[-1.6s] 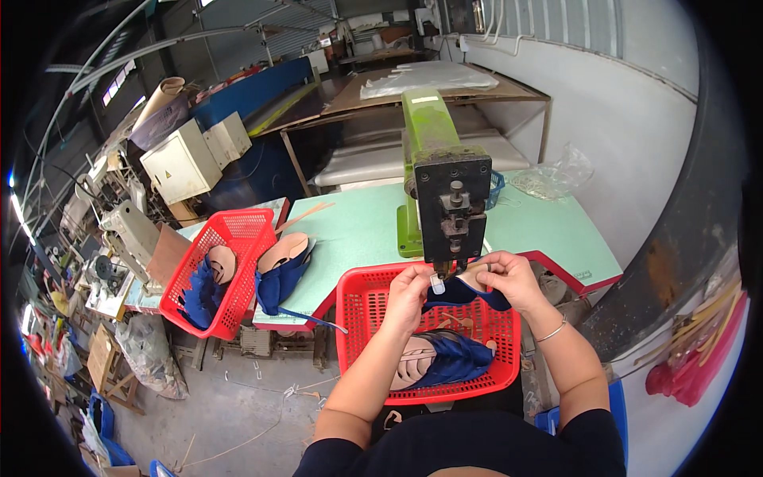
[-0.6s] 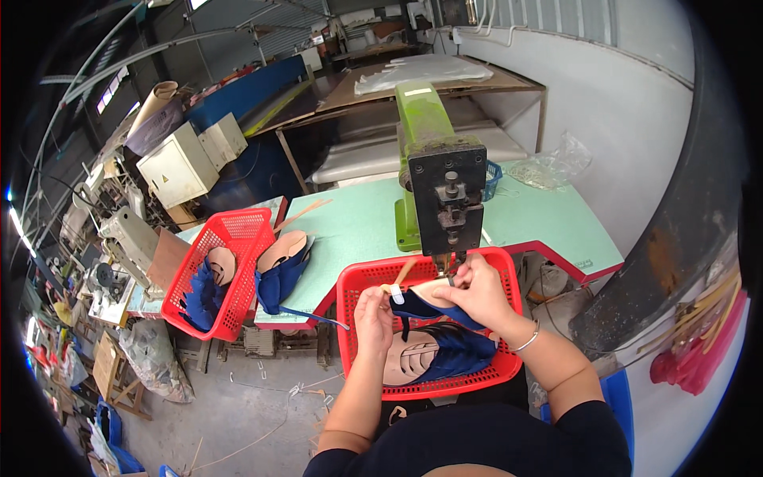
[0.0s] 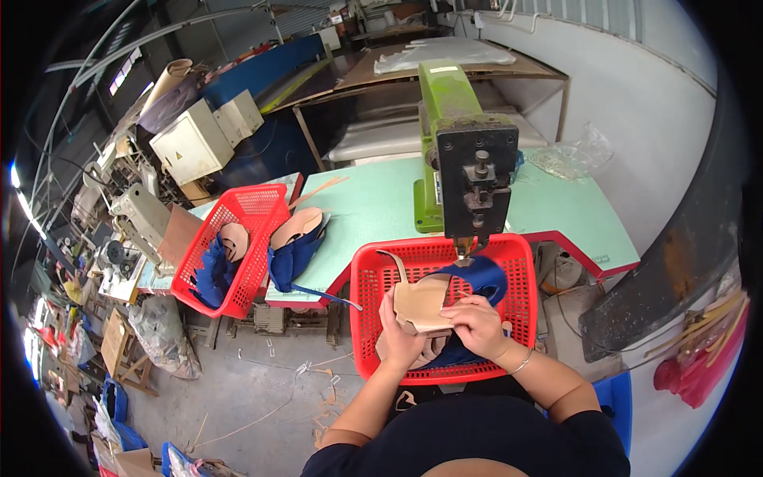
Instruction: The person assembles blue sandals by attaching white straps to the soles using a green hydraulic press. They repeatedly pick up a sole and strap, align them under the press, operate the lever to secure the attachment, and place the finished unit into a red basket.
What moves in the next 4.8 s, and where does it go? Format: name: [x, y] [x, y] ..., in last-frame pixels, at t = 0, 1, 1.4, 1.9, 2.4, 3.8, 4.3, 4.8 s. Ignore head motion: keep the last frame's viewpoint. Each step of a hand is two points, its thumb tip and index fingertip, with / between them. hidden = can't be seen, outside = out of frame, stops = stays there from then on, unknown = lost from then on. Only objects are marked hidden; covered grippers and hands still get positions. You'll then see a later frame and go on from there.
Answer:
blue sandal upper with beige lining: [439, 296] [300, 224] stops
blue sandal upper with beige lining: [441, 351] [422, 344] [436, 342] [444, 331] [442, 312] [458, 313] [471, 319] [496, 291]
left hand: [426, 320]/[389, 293] [288, 222]/[281, 220] [433, 342]/[429, 342] [437, 342]/[437, 337] [427, 333]/[432, 323] [449, 320]/[451, 303] [460, 309]/[455, 290] [472, 281]/[465, 285]
right hand: [454, 319]/[456, 317] [462, 332]/[458, 335] [453, 340]/[454, 335] [459, 343]/[459, 334] [455, 327]/[448, 313] [478, 300]/[482, 295] [487, 294]/[483, 293] [513, 261]/[507, 266]

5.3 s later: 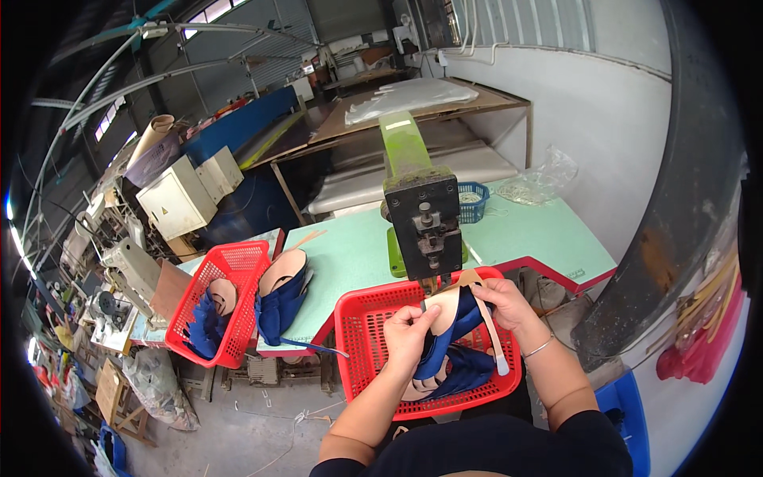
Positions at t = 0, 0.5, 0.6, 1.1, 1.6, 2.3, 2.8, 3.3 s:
blue sandal upper with beige lining: [449, 317] [443, 320] [450, 317] [446, 319] [425, 325] [422, 334] [446, 335] [447, 331]
left hand: [435, 309]/[430, 316] [427, 317]/[421, 325] [434, 315]/[429, 321] [427, 315]/[421, 322] [401, 316]/[395, 326] [394, 326]/[394, 335] [432, 322]/[431, 311] [429, 314]/[429, 311]
right hand: [475, 286]/[469, 290] [466, 288]/[462, 289] [472, 283]/[467, 284] [468, 283]/[466, 287] [447, 295]/[445, 300] [434, 302]/[436, 305] [433, 301]/[441, 298] [467, 328]/[455, 319]

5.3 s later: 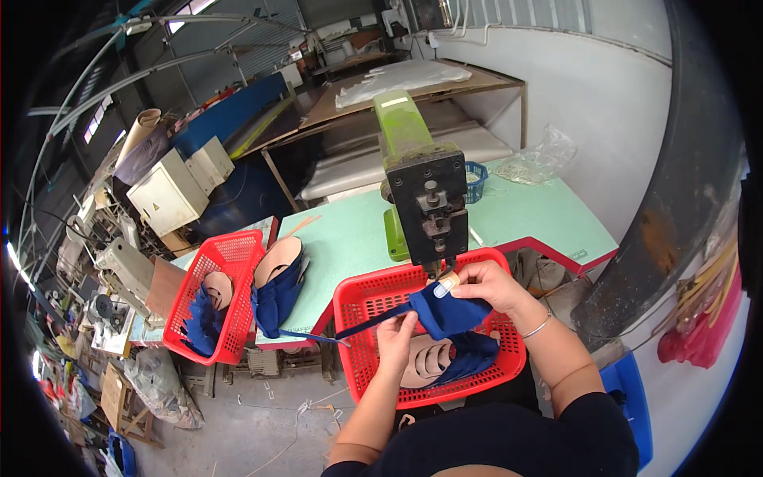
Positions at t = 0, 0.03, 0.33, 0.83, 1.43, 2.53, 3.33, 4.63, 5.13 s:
blue sandal upper with beige lining: [447, 310] [448, 310] [455, 303] [452, 304] [454, 307] [434, 312] [449, 329] [479, 296] [473, 271]
left hand: [413, 313]/[414, 306] [413, 314]/[414, 306] [428, 305]/[426, 295] [425, 297]/[423, 289] [416, 317]/[419, 321] [409, 287]/[407, 287] [432, 313]/[434, 307] [438, 292]/[440, 295] [441, 294]/[445, 292]
right hand: [454, 293]/[452, 289] [454, 292]/[453, 288] [468, 284]/[467, 280] [469, 283]/[466, 280] [455, 290]/[454, 286] [441, 294]/[441, 291] [467, 320]/[465, 312] [477, 281]/[478, 281] [463, 255]/[467, 246]

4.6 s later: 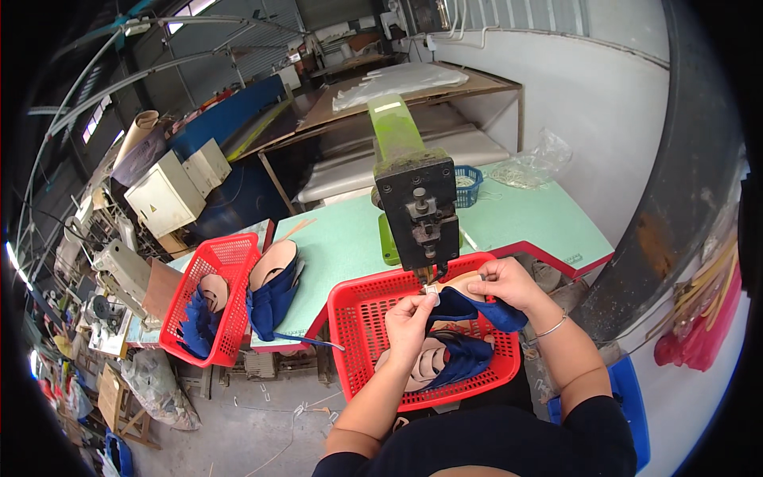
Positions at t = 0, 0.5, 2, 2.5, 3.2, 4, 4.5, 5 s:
blue sandal upper with beige lining: [472, 301] [466, 277] [444, 300] [424, 313] [400, 341] [264, 253] [276, 271] [276, 271]
blue sandal upper with beige lining: [440, 360] [440, 360] [440, 360] [440, 360] [440, 360] [421, 363] [424, 362] [429, 360]
left hand: [431, 297]/[434, 299] [434, 299]/[439, 296] [407, 275]/[413, 277] [369, 301]/[372, 300] [405, 351]/[367, 332] [254, 271]/[251, 274] [413, 345]/[411, 346] [436, 365]/[438, 362]
right hand: [471, 286]/[472, 285] [457, 260]/[461, 250] [459, 286]/[461, 276] [427, 298]/[443, 276] [424, 349]/[423, 344] [450, 354]/[446, 357] [453, 344]/[452, 341] [449, 365]/[445, 347]

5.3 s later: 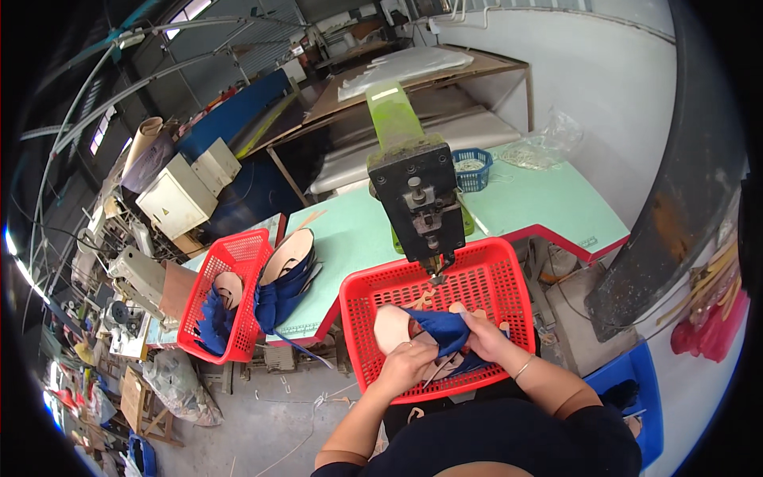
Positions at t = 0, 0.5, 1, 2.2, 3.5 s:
blue sandal upper with beige lining: [426, 330] [431, 327] [453, 328] [461, 319] [428, 300]
left hand: [433, 359]/[436, 347] [433, 337]/[414, 312] [451, 332]/[446, 323] [453, 315]/[455, 307] [403, 294]/[406, 300]
right hand: [462, 321]/[454, 319] [459, 340]/[453, 331] [470, 300]/[467, 297] [485, 281]/[480, 281] [445, 271]/[448, 267]

